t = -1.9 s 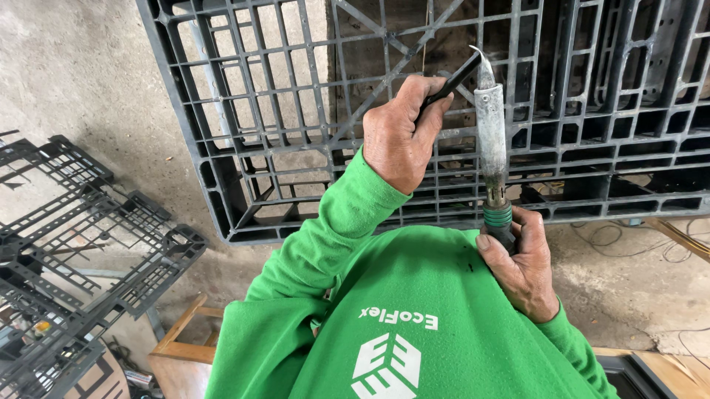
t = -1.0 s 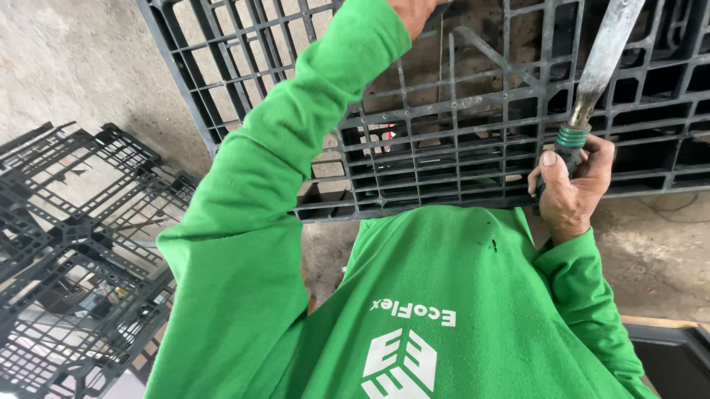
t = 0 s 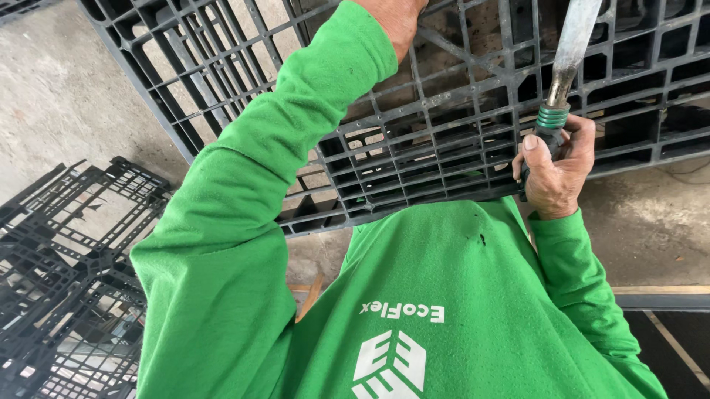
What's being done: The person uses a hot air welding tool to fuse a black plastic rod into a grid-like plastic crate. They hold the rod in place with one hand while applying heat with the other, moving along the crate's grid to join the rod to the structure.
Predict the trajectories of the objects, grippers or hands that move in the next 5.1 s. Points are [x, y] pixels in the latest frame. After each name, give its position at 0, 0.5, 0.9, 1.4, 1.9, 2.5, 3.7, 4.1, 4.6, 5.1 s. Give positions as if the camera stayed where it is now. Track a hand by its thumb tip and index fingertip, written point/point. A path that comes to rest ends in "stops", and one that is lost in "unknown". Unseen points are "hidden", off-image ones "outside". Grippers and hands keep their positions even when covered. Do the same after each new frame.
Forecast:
welding tool with green and black handle: [562, 73] [567, 73] [570, 66] [566, 64] [558, 65] [556, 64] [543, 65] [537, 70] [517, 108] [509, 108]
left hand: [418, 35]/[416, 25] [422, 30]/[415, 21] [396, 28]/[401, 16] [373, 41]/[373, 33] [403, 32]/[399, 25] [418, 28]/[412, 21] [428, 12]/[427, 6] [430, 11]/[428, 9] [442, 11]/[436, 15] [443, 15]/[436, 19]
right hand: [530, 137]/[554, 124] [533, 137]/[556, 125] [538, 133]/[559, 121] [537, 132]/[558, 118] [531, 133]/[552, 115] [530, 132]/[550, 114] [526, 136]/[543, 112] [518, 135]/[537, 114] [519, 165]/[539, 145] [513, 163]/[533, 140]

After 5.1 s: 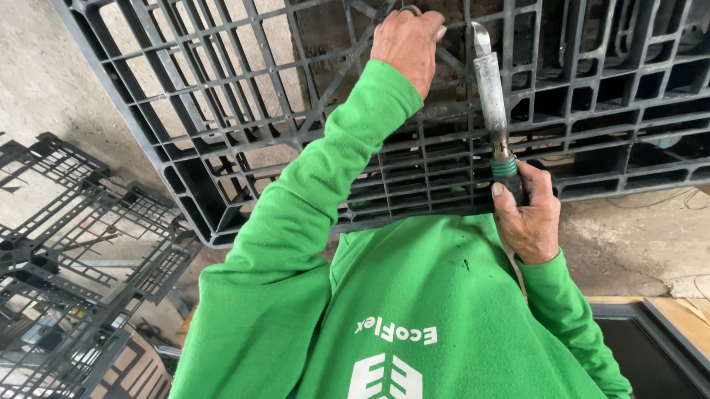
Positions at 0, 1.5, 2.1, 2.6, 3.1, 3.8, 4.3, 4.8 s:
welding tool with green and black handle: [497, 129] [496, 123] [495, 123] [497, 125] [496, 126] [546, 124] [540, 92] [538, 92]
left hand: [442, 22]/[434, 25] [440, 25]/[441, 14] [441, 25]/[441, 13] [445, 21]/[445, 6] [441, 23]/[439, 10] [430, 28]/[433, 8] [429, 31]/[441, 5] [426, 31]/outside
right hand: [497, 185]/[518, 163] [493, 179]/[520, 157] [493, 178]/[517, 153] [496, 180]/[518, 157] [493, 178]/[516, 157] [578, 190]/[589, 161] [594, 133]/[604, 160] [586, 153]/[596, 106]

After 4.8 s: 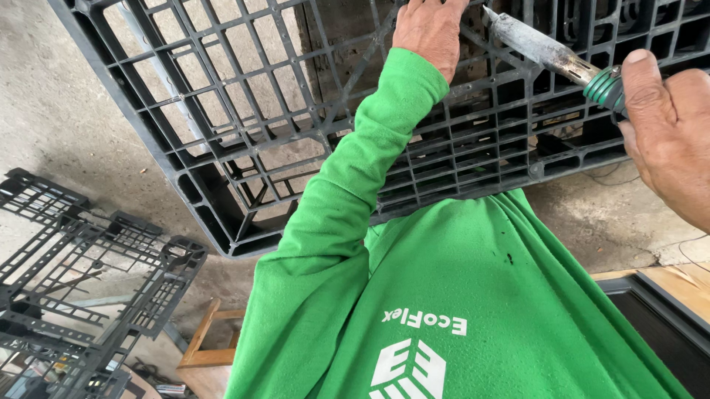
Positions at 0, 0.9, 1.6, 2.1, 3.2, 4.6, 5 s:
welding tool with green and black handle: [572, 67] [576, 72] [575, 69] [571, 92] [579, 105] [545, 108] [548, 102]
left hand: [444, 23]/outside [444, 22]/outside [442, 24]/outside [441, 26]/outside [443, 23]/[456, 6] [447, 23]/[456, 9] [450, 21]/[462, 5]
right hand: [626, 120]/[636, 72] [628, 132]/[638, 79] [630, 126]/[642, 71] [613, 146]/[629, 90] [594, 174]/[574, 148] [591, 148]/[532, 153] [588, 149]/[533, 153]

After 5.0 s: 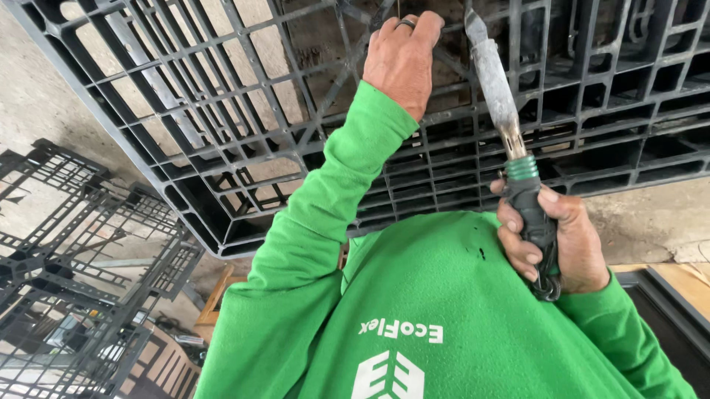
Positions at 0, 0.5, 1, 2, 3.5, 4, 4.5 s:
welding tool with green and black handle: [513, 142] [509, 149] [534, 141] [542, 124] [530, 159] [517, 153] [534, 158]
left hand: [422, 49]/[433, 34] [423, 46]/[434, 31] [423, 45]/[431, 35] [421, 52]/[429, 32] [404, 10]/[407, 10] [353, 41]/[356, 37] [349, 48]/[349, 46]
right hand: [547, 195]/[498, 190] [542, 196]/[495, 190] [544, 204]/[526, 175] [581, 210]/[595, 155] [541, 230]/[548, 188] [537, 220]/[541, 174] [531, 232]/[545, 192]

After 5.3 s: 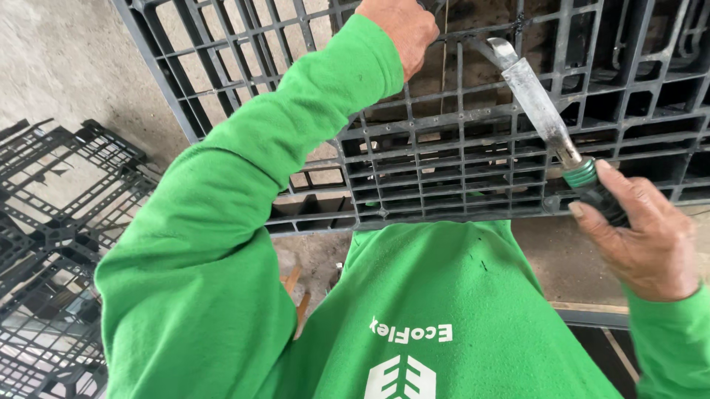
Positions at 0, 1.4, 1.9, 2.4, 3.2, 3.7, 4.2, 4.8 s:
welding tool with green and black handle: [561, 143] [506, 121] [526, 152] [544, 147] [500, 124] [492, 112] [503, 116] [495, 117]
left hand: [411, 55]/[407, 47] [422, 30]/[407, 36] [425, 30]/[412, 35] [414, 32]/[401, 36] [415, 32]/[404, 36] [415, 32]/[405, 37] [406, 40]/[396, 44] [405, 36]/[397, 40]
right hand: [575, 211]/[601, 168] [542, 173]/[548, 131] [558, 202]/[569, 164] [564, 200]/[582, 168] [534, 170]/[538, 133] [526, 160]/[528, 120] [537, 160]/[538, 118] [531, 167]/[532, 124]

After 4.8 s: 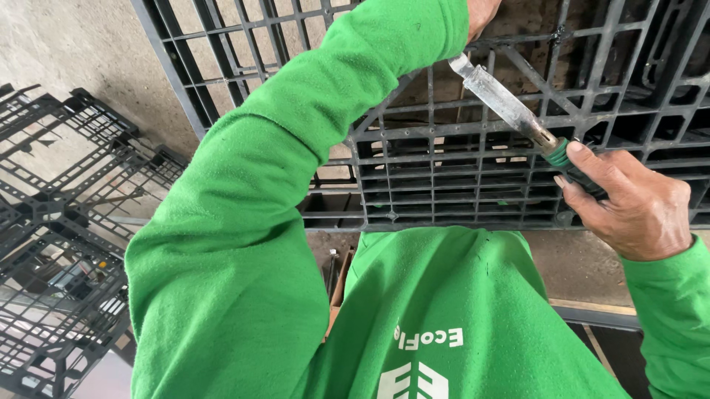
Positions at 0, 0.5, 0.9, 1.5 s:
welding tool with green and black handle: [537, 132] [545, 157] [551, 165] [554, 175]
right hand: [566, 187]/[578, 145] [574, 207]/[584, 169] [576, 220]/[589, 181] [570, 229]/[590, 194]

